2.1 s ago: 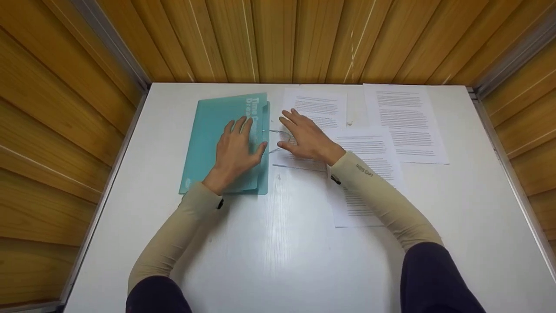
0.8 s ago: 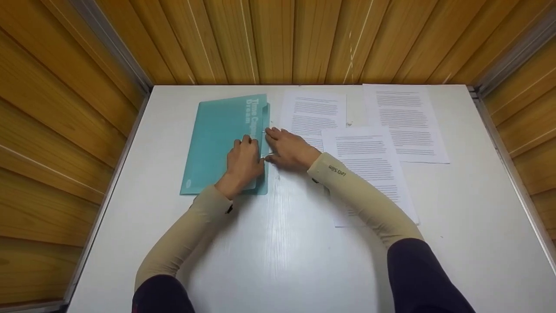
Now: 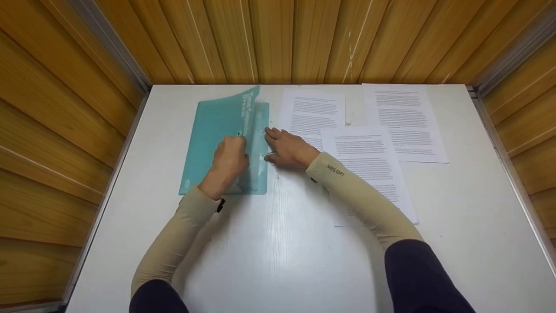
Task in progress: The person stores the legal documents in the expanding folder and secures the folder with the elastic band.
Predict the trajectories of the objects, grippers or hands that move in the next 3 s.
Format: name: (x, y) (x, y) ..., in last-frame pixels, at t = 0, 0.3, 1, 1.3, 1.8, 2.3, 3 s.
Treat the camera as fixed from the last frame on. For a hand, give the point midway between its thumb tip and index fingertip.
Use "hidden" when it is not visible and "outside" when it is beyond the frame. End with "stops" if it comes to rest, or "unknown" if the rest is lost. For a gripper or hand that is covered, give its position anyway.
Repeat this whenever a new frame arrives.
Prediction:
left hand: (248, 154) (240, 153) (226, 142) (220, 138) (210, 133) stops

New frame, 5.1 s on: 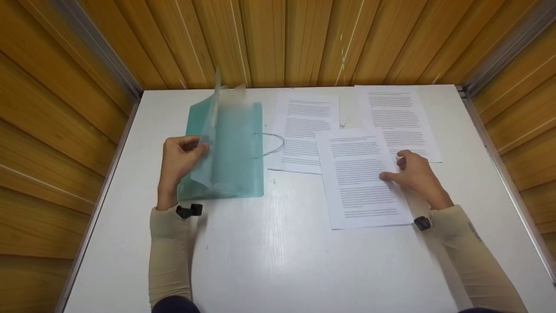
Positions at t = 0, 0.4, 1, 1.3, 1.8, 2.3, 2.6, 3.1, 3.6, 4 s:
stack of printed documents: (362, 177) (362, 177) (362, 175) (362, 174) (363, 174) (361, 171) (359, 167) (350, 158) (343, 149) (335, 142)
right hand: (395, 168) (393, 173) (393, 173) (399, 171) (400, 171) (401, 168) (398, 165) (388, 157) (383, 150) (377, 143)

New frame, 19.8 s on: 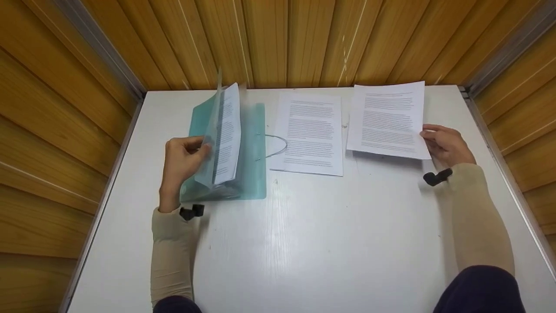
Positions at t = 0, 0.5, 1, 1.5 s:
stack of printed documents: (388, 121) (388, 118) (386, 115) (378, 114)
right hand: (426, 133) (425, 130) (424, 129) (417, 126)

